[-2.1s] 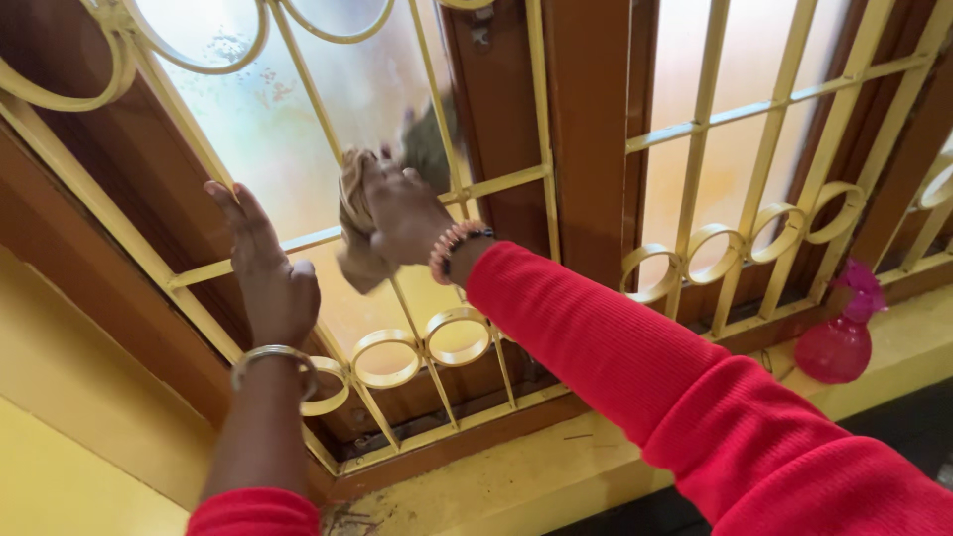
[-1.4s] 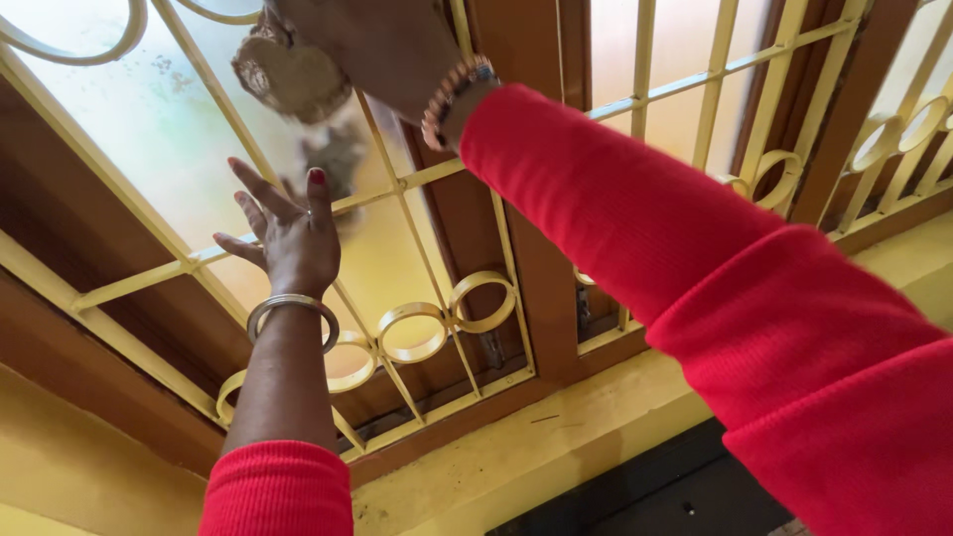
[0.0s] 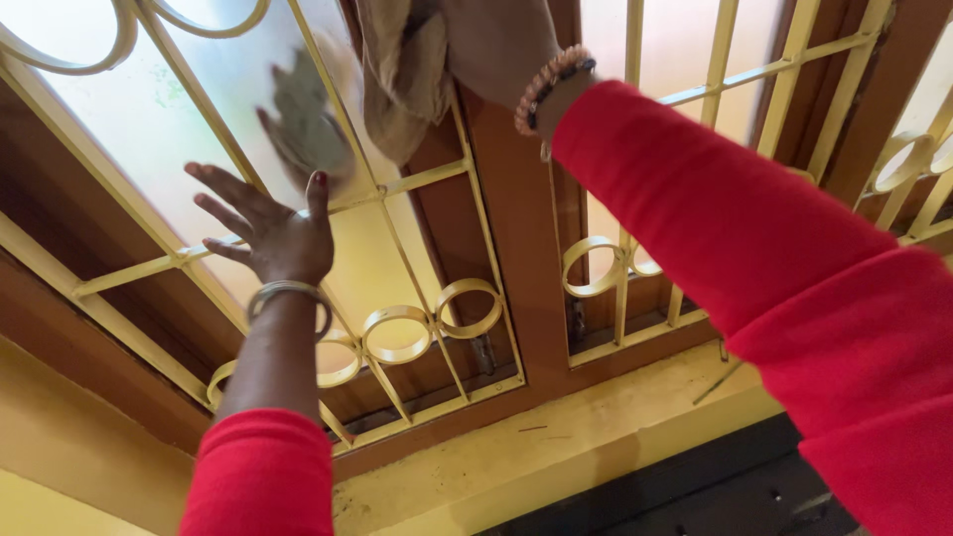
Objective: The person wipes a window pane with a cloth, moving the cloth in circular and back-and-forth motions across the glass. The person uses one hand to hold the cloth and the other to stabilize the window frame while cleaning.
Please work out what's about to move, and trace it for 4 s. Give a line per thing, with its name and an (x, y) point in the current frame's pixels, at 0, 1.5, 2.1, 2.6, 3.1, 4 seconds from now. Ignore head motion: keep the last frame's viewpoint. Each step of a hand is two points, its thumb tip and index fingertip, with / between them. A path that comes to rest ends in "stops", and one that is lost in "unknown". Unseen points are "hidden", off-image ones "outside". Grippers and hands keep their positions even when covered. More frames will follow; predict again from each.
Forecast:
tan cleaning cloth: (402, 71) (504, 217) outside (512, 171) (482, 37) outside
left hand: (327, 174)/(214, 163) (459, 171)/(433, 99) (466, 152)/(436, 106) (471, 132)/(439, 62) (448, 126)/(438, 63) outside
right hand: (436, 43)/(432, 10) (525, 243)/(525, 214) outside (510, 193)/(515, 153) (488, 65)/outside outside

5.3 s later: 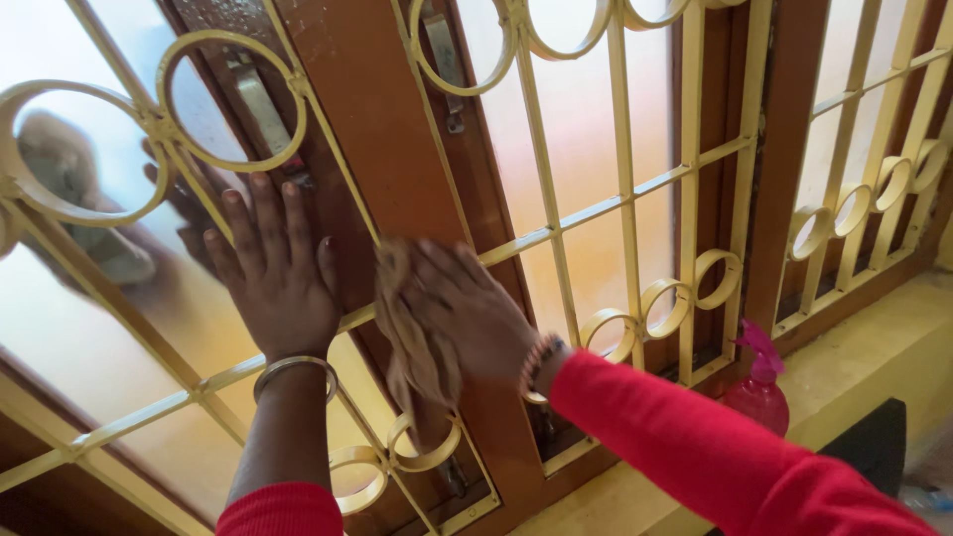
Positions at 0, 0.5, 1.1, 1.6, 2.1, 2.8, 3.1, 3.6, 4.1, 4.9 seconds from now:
tan cleaning cloth: (414, 331) (321, 150) (430, 355) (457, 400) (342, 323) (231, 238) (223, 252) (281, 316) (259, 341) (175, 336)
left hand: (326, 241)/(289, 185) (342, 248)/(308, 195) (379, 332)/(354, 289) (365, 378)/(356, 327) (278, 385)/(241, 337) (264, 397)/(190, 346) (266, 390)/(173, 345) (221, 424)/(133, 371) (202, 438)/(94, 379) (157, 432)/(73, 389)
right hand: (425, 326)/(402, 284) (339, 140)/(348, 48) (437, 373)/(451, 327) (466, 404)/(460, 365) (353, 313)/(344, 266) (240, 200)/(240, 228) (199, 244)/(209, 216) (261, 336)/(281, 297) (216, 383)/(216, 355) (127, 386)/(138, 343)

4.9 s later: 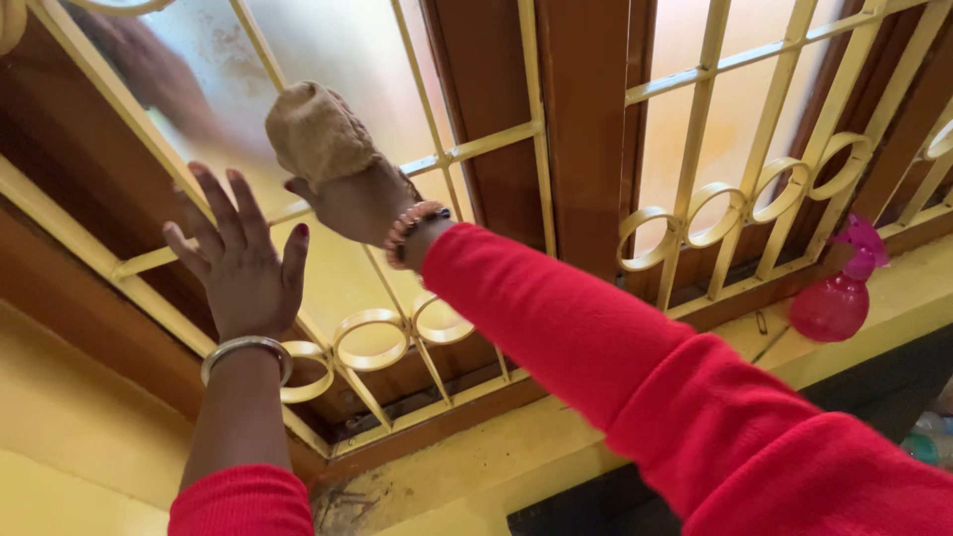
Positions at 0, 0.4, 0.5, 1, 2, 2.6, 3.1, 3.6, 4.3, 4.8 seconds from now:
tan cleaning cloth: (320, 137) (379, 199) (379, 198) (275, 200) (142, 57) (320, 194) (294, 217) (311, 207) (354, 202) (451, 321)
left hand: (308, 227)/(236, 170) (245, 229)/(147, 183) (243, 239)/(153, 188) (189, 240)/(170, 188) (218, 173)/(121, 140) (244, 219)/(172, 168) (253, 209)/(219, 184) (241, 203)/(216, 180) (330, 215)/(274, 182) (450, 197)/(350, 194)
right hand: (280, 178)/(286, 138) (387, 222)/(347, 164) (380, 234)/(344, 169) (227, 216)/(215, 171) (216, 42)/outside (319, 247)/(281, 181) (300, 267)/(263, 223) (274, 234)/(241, 175) (352, 282)/(321, 219) (441, 343)/(409, 311)

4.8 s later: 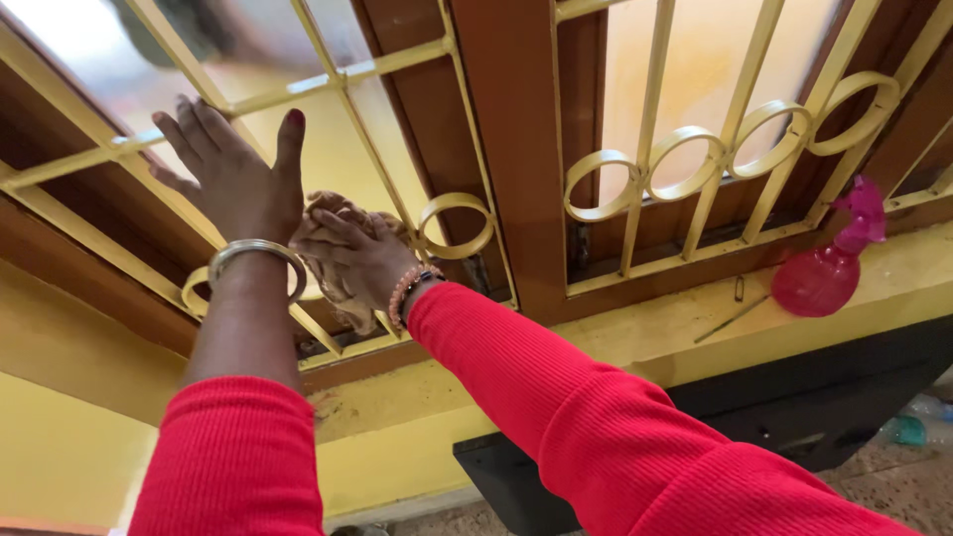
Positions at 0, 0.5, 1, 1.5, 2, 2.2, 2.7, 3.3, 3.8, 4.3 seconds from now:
tan cleaning cloth: (343, 256) (363, 174) (399, 214) (349, 142) (446, 247) (458, 252) (366, 119) (334, 106) (267, 93) (241, 126)
left hand: (299, 113)/(196, 101) (363, 116)/(267, 64) (398, 153)/(361, 106) (355, 168)/(300, 121) (405, 241)/(349, 201) (405, 244)/(346, 203) (348, 202)/(276, 146) (319, 195)/(235, 137) (258, 190)/(207, 127) (168, 173)/(20, 97)
right hand: (331, 278)/(291, 240) (330, 212)/(329, 180) (418, 241)/(399, 220) (374, 194)/(349, 148) (446, 281)/(427, 251) (490, 293)/(456, 272) (379, 142)/(368, 111) (360, 137)/(351, 114) (273, 124)/(265, 110) (255, 168)/(250, 152)

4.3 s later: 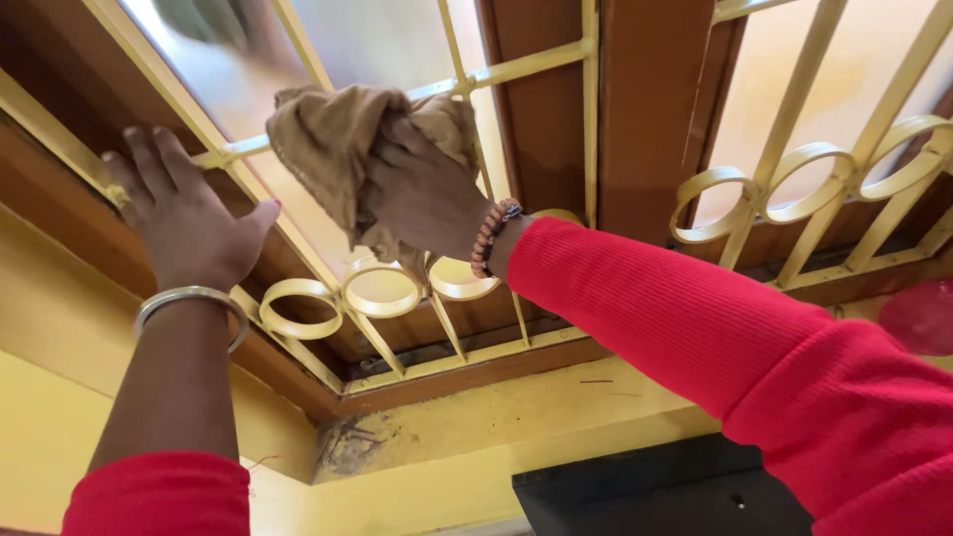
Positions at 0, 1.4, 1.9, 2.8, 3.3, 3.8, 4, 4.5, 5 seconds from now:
tan cleaning cloth: (357, 156) hidden (203, 62) (315, 128) (369, 118) outside (359, 13) (476, 89) (470, 121)
left hand: (275, 203)/(144, 126) (280, 136)/(125, 0) (295, 136)/(182, 19) (248, 159)/(151, 38) (296, 169)/(159, 6) (462, 108)/outside (452, 133)/(387, 7) (434, 128)/(362, 10) (409, 136)/(364, 8)

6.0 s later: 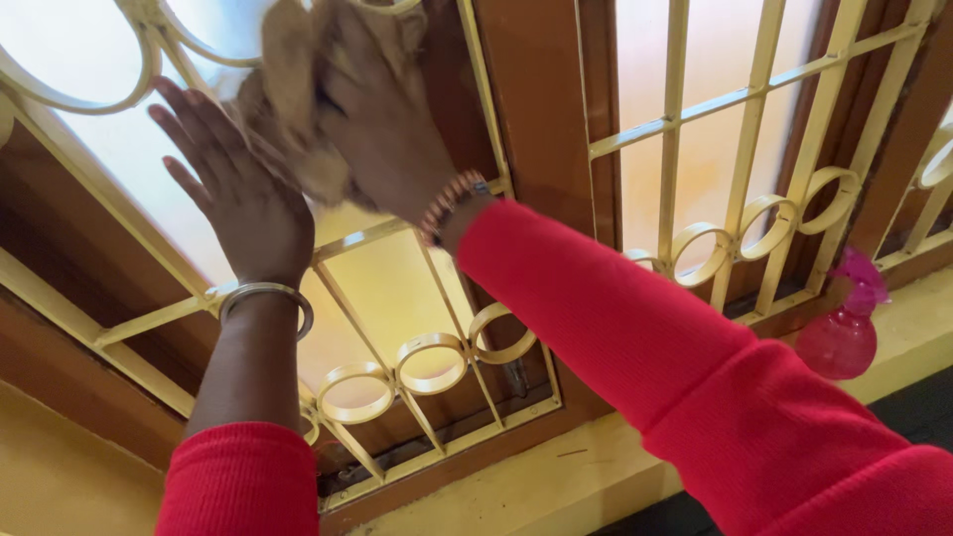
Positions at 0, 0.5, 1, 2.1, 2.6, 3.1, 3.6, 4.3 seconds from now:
tan cleaning cloth: (310, 101) (371, 186) hidden hidden (341, 207) (230, 98) (268, 207) (277, 203)
left hand: (265, 162)/(199, 93) (287, 229)/(216, 156) (278, 229)/(208, 154) (287, 225)/(221, 152) (293, 228)/(205, 154) (305, 248)/(189, 167) (321, 262)/(152, 171) (321, 267)/(175, 168)
right hand: (336, 130)/(319, 111) (379, 235)/(358, 206) unknown

